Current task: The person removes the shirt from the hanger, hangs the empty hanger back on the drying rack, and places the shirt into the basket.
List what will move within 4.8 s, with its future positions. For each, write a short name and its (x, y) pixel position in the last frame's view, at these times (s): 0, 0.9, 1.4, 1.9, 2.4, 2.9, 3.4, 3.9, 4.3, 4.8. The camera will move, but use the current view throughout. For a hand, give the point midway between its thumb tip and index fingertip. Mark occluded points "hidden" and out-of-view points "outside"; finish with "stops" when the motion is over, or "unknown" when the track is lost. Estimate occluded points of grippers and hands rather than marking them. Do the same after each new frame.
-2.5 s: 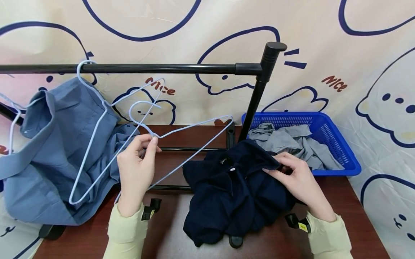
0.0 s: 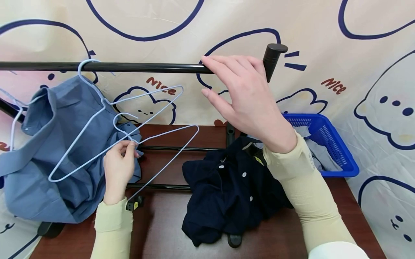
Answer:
light blue wire hanger: (146, 153) (135, 159) (114, 159) (126, 162) (119, 166) (109, 159) (99, 155) (82, 145) (68, 128) (68, 112)
left hand: (129, 143) (116, 151) (96, 154) (107, 156) (102, 160) (88, 155) (79, 149) (57, 134) (35, 114) (37, 96)

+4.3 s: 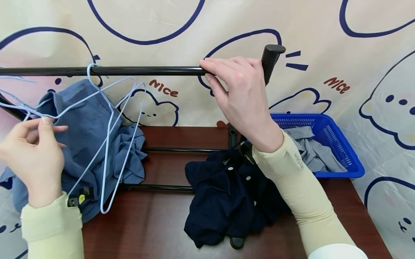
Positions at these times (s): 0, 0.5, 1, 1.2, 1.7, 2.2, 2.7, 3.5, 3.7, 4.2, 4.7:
light blue wire hanger: (70, 129) (70, 115) (80, 119) (83, 119) (80, 128) stops
left hand: (42, 117) (44, 100) (57, 104) (55, 103) (53, 104) (75, 113) (106, 128) (144, 150) (158, 153) (200, 183) (216, 197)

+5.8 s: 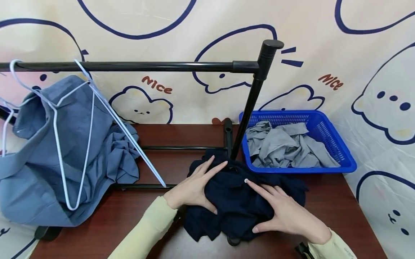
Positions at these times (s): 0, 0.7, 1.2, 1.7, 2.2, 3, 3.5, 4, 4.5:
navy buttoned shirt: (239, 198) (243, 198) (242, 197) (253, 194) (295, 162) (297, 136) (291, 143) stops
left hand: (218, 187) (223, 187) (221, 185) (236, 182) (272, 158) (275, 132) (272, 145) stops
right hand: (246, 202) (244, 196) (249, 193) (257, 189) (307, 164) (312, 133) (293, 146) (286, 150) (289, 148)

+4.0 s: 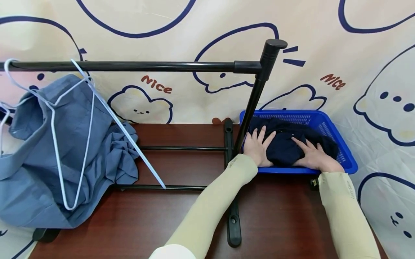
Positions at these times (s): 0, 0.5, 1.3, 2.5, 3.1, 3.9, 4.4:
navy buttoned shirt: (289, 144) (289, 143) (302, 145) stops
left hand: (272, 147) (269, 146) (273, 152) (210, 153) (178, 153) (83, 146) outside
right hand: (287, 150) (289, 148) (300, 130) (286, 117) (238, 106) (191, 72) (191, 64)

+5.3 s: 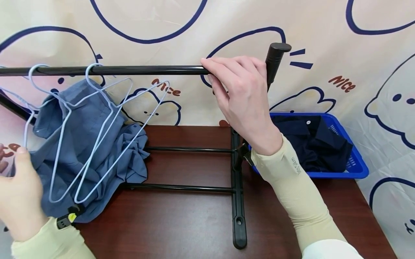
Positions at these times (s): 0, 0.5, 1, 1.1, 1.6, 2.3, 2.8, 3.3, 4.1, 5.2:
slate blue shirt: (79, 153) (78, 152) (85, 150) (86, 150) (88, 149) (81, 142) (87, 141) (110, 159) (124, 162) (152, 159)
light blue wire hanger: (32, 112) (33, 112) (39, 111) (39, 111) (42, 109) (18, 103) (27, 113) (78, 128) (107, 131) (140, 138)
left hand: outside (11, 158) (36, 154) (37, 154) (42, 153) (26, 152) (47, 163) (78, 170) (93, 160) (126, 161)

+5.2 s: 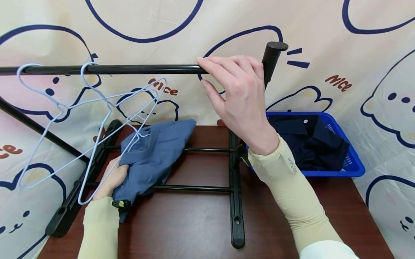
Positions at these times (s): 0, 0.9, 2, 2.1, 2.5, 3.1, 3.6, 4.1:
slate blue shirt: (149, 158) (179, 169) (192, 182) (195, 182) (209, 183) (231, 193) (230, 187) (234, 184)
light blue wire hanger: (137, 138) (169, 147) (186, 154) (190, 154) (206, 156) (229, 167) (234, 164) (239, 158)
left hand: (123, 161) (145, 166) (157, 171) (162, 170) (176, 172) (197, 181) (190, 173) (190, 174)
right hand: (195, 69) (215, 110) (224, 161) (228, 162) (244, 166) (266, 179) (274, 175) (279, 170)

